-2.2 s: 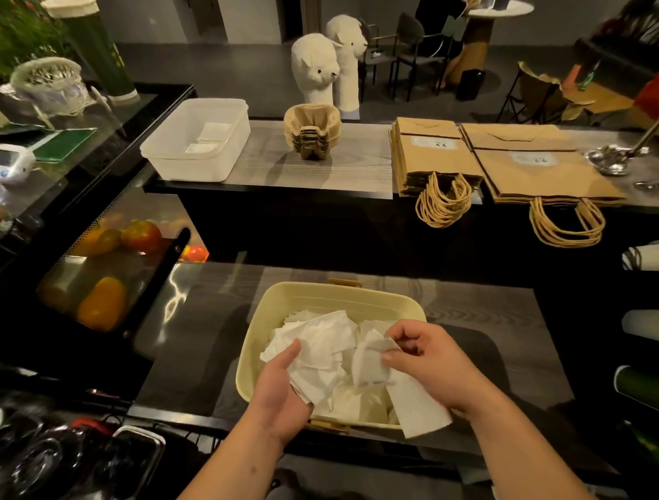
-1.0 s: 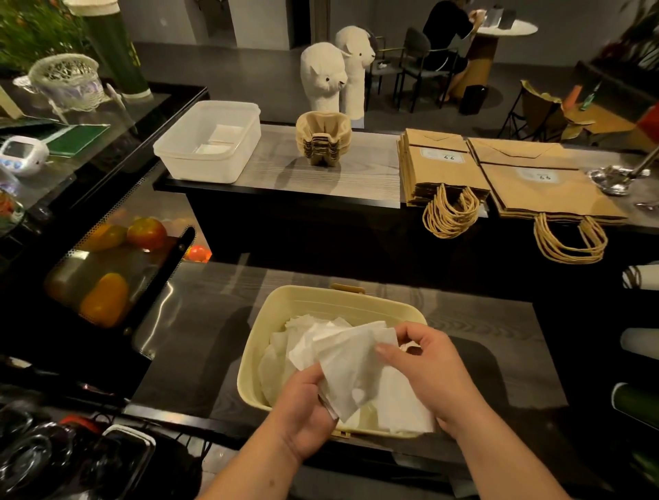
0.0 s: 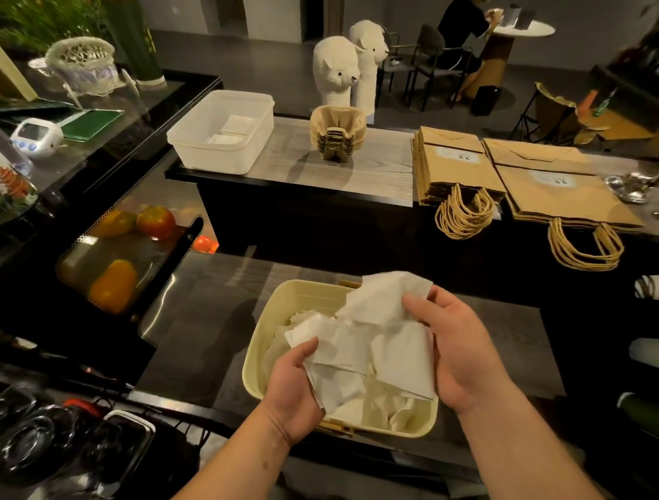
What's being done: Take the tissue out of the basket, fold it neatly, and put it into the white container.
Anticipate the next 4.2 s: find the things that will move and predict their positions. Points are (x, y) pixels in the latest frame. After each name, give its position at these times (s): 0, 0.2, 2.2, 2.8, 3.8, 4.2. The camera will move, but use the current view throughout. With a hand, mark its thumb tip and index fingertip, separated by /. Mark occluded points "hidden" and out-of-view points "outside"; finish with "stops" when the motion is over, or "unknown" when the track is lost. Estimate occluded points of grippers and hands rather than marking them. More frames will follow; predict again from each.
bunch of white tissues: (366, 342) (355, 348) (377, 384) (342, 368) (341, 339) (371, 359)
left hand: (322, 341)/(350, 334) (328, 338)/(360, 336) (340, 333)/(369, 321) (344, 344)/(375, 337) (341, 311)/(368, 311) (369, 348)/(377, 311)
right hand: (401, 300)/(391, 286) (372, 322)/(366, 318) (419, 376)/(412, 384) (451, 267)/(443, 266) (360, 380)/(336, 339) (411, 385)/(386, 353)

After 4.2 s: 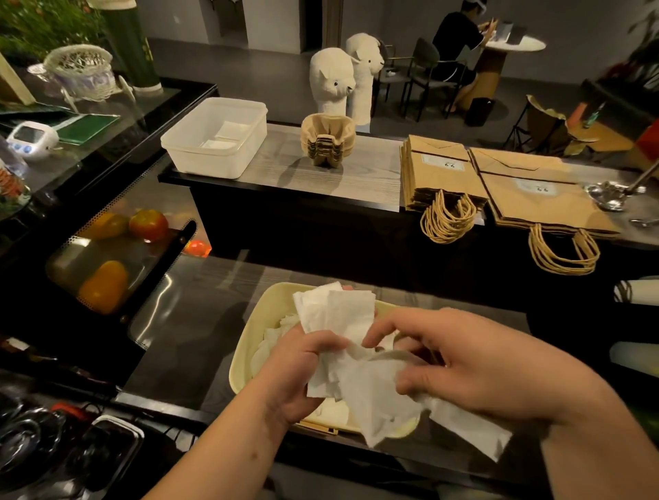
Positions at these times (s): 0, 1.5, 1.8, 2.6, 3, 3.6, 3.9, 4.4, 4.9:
bunch of white tissues: (350, 356) (361, 344) (357, 351) (330, 304) (314, 181) (316, 155) (317, 159) (320, 157) (325, 162)
left hand: (350, 347)/(359, 311) (353, 332)/(374, 331) (358, 317)/(384, 322) (321, 329)/(327, 299) (295, 186)/(299, 163) (305, 172)/(307, 134) (306, 174)/(305, 134) (304, 172)/(307, 136) (310, 175)/(313, 138)
right hand: (385, 379)/(361, 348) (396, 330)/(390, 312) (363, 336)/(370, 326) (345, 304)/(343, 282) (326, 191)/(328, 175) (324, 158)/(330, 145) (339, 149)/(338, 150) (328, 169)/(334, 145) (348, 155)/(351, 147)

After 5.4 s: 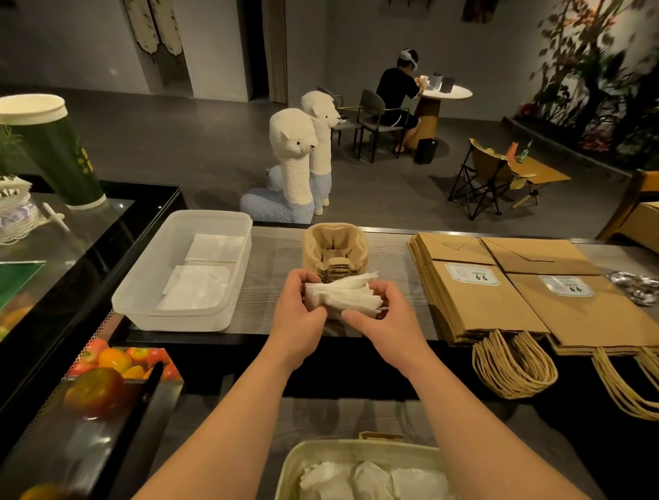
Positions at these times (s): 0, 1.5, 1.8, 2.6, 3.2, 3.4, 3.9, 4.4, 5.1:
bunch of white tissues: (344, 296) (345, 301) (348, 295) (340, 299) (337, 298) (339, 301) (340, 299) (364, 298) (343, 306)
left hand: (321, 312)/(321, 283) (340, 328)/(306, 287) (347, 330)/(311, 295) (326, 308)/(319, 278) (316, 312)/(320, 271) (309, 311)/(314, 275) (303, 285)/(305, 288) (248, 259)/(258, 261) (318, 292)/(319, 295)
right hand: (343, 312)/(362, 285) (365, 313)/(335, 331) (353, 304)/(369, 279) (356, 305)/(362, 271) (350, 308)/(356, 270) (357, 308)/(361, 274) (342, 307)/(355, 279) (373, 305)/(373, 295) (354, 304)/(355, 292)

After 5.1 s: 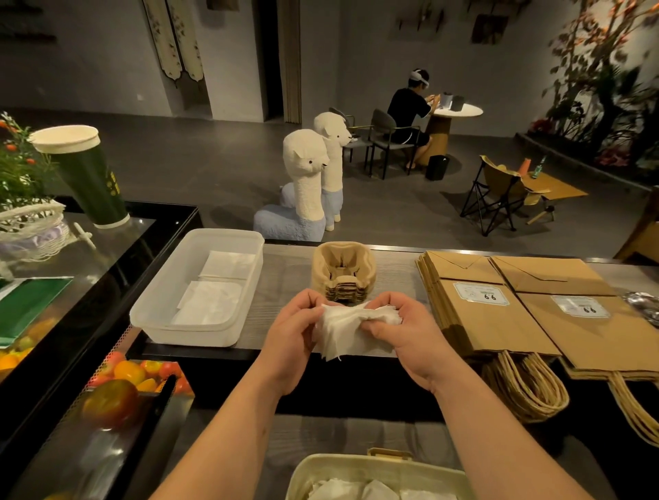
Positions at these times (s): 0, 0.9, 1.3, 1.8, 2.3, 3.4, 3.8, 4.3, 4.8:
bunch of white tissues: (350, 326) (350, 314) (351, 312) (364, 313) (356, 303) (353, 319) (350, 319) (257, 334) (200, 271)
left hand: (326, 312)/(326, 315) (338, 304)/(333, 288) (331, 292)/(329, 288) (373, 323)/(358, 289) (355, 308)/(348, 286) (339, 328)/(343, 297) (337, 325)/(335, 294) (238, 324)/(229, 281) (127, 302)/(129, 291)
right hand: (361, 324)/(361, 312) (366, 294)/(369, 293) (368, 294)/(369, 290) (378, 314)/(380, 281) (364, 323)/(377, 295) (376, 304)/(372, 295) (359, 323)/(354, 294) (274, 328)/(250, 305) (222, 268)/(191, 262)

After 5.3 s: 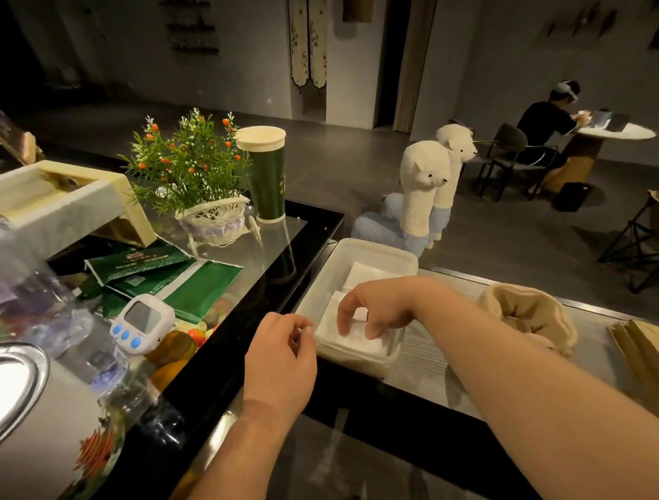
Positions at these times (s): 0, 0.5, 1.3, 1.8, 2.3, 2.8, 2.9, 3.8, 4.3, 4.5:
bunch of white tissues: (355, 325) (350, 326) (355, 327) (373, 335) stops
left hand: (308, 326)/(314, 325) (308, 325)/(316, 324) (306, 323)/(311, 322) outside outside outside outside outside outside outside
right hand: (371, 333)/(341, 333) (351, 335)/(343, 311) (374, 317)/(356, 310) outside outside outside outside outside outside outside

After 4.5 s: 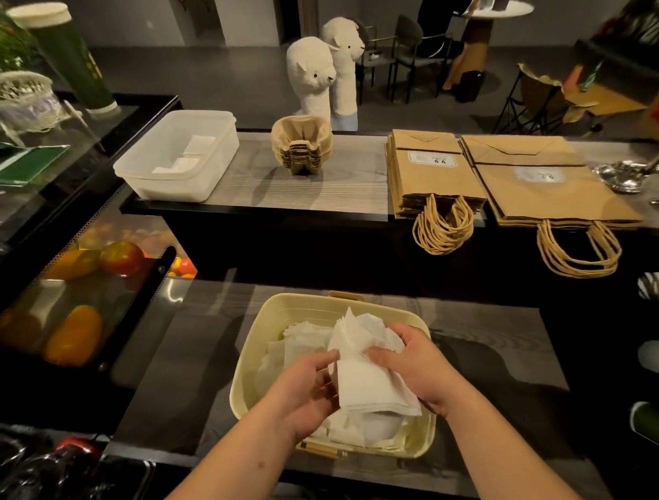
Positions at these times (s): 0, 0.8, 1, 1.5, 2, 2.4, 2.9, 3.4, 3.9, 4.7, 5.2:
bunch of white tissues: (369, 366) (341, 360) (342, 360) (328, 363) (327, 348) (322, 358) (309, 355) (300, 360) (313, 359) (328, 360) (320, 333)
left hand: (345, 360)/(352, 366) (296, 329)/(330, 332) (312, 359)/(332, 336) (307, 366)/(338, 344) (307, 349)/(337, 347) (303, 335)/(335, 335) (300, 322)/(330, 323) (298, 330)/(327, 333) (300, 337)/(323, 331) (325, 324)/(362, 324) (323, 308)/(363, 313)
right hand: (364, 346)/(366, 324) (360, 344)/(360, 332) (371, 333)/(369, 319) (347, 360)/(348, 363) (358, 326)/(342, 319) (374, 333)/(374, 311) (350, 345)/(314, 325) (350, 342)/(314, 316) (364, 340)/(330, 317) (372, 323)/(336, 297) (326, 310)/(322, 282)

